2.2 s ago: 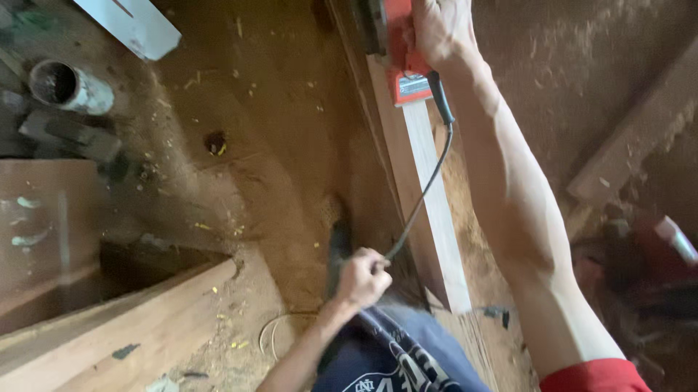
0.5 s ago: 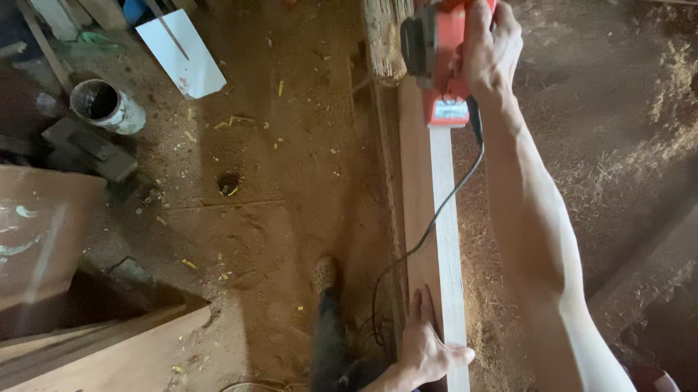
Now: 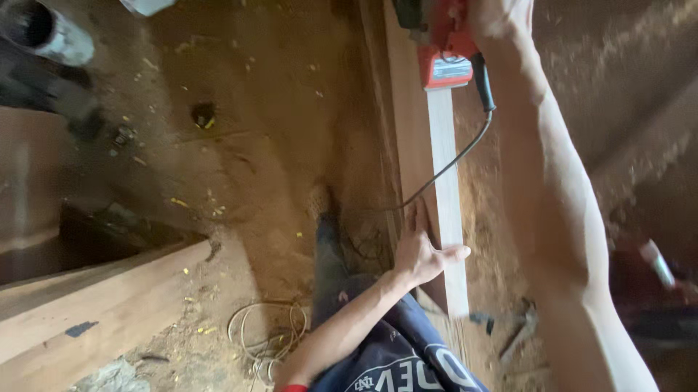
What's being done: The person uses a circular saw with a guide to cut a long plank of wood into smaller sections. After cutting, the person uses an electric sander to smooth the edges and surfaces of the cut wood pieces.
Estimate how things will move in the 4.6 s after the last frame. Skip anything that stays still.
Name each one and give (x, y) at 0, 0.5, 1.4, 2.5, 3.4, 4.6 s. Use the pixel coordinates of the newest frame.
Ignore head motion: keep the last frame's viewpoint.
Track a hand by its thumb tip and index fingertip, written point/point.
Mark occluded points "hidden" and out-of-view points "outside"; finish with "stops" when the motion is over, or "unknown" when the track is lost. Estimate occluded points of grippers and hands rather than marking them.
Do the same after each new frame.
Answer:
red electric hand planer: hidden hidden (512, 181) outside outside (536, 221)
pale wooden plank: (430, 136) (447, 162) (447, 162) (441, 6) (437, 26) outside
left hand: (469, 256)/(418, 201) (456, 306)/(441, 242) (458, 293)/(435, 227) (479, 160)/(435, 129) (452, 147)/(422, 134) (463, 147)/(427, 97)

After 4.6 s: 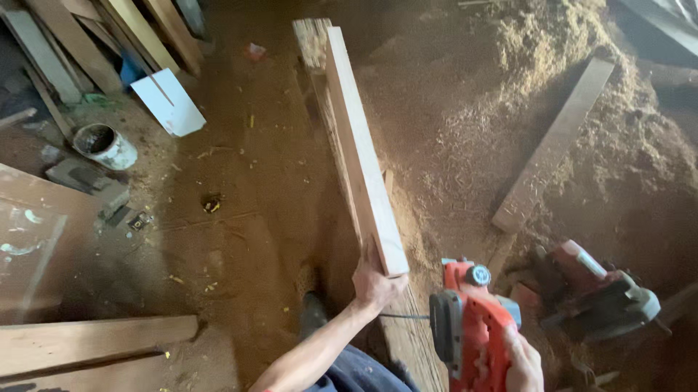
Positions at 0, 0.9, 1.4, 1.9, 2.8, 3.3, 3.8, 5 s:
red electric hand planer: (471, 327) (453, 331) (449, 339) (449, 344) (461, 353) (447, 336) (421, 313) (377, 194)
pale wooden plank: (360, 152) (400, 97) (393, 107) (363, 167) (378, 164) (364, 213) (367, 207) (365, 182)
left hand: (402, 265)/(371, 231) (453, 159)/(399, 101) (441, 179)/(400, 126) (371, 273)/(387, 239) (411, 268)/(385, 228) (405, 299)/(372, 265) (409, 307)/(397, 287) (382, 339)/(386, 345)
right hand: (510, 329)/(487, 320) (480, 319)/(462, 311) (473, 325)/(458, 317) (467, 326)/(452, 331) (495, 329)/(473, 332) (493, 343)/(462, 329) (449, 324)/(428, 313) (386, 170)/(376, 182)

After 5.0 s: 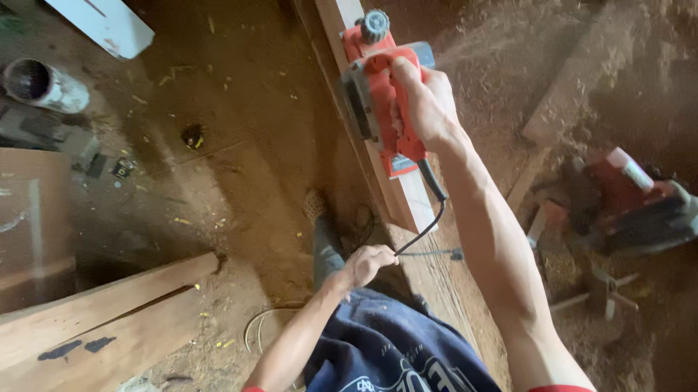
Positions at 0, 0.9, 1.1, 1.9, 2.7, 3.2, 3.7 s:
red electric hand planer: (386, 98) (370, 48) (366, 38) outside (429, 155) (481, 260) (472, 250)
pale wooden plank: (369, 82) (367, 117) (370, 129) (338, 53) (335, 80) (341, 49) (304, 93)
left hand: (393, 257)/(397, 260) (418, 199)/(382, 174) (416, 195)/(373, 155) (400, 200)/(362, 143) (362, 222)/(360, 197) (354, 178)/(378, 178) (264, 216)/(250, 242)
right hand: (399, 63)/(383, 80) outside/(372, 18) outside/(364, 4) outside (473, 144)/(441, 127) (480, 272)/(485, 261) (469, 266)/(474, 252)

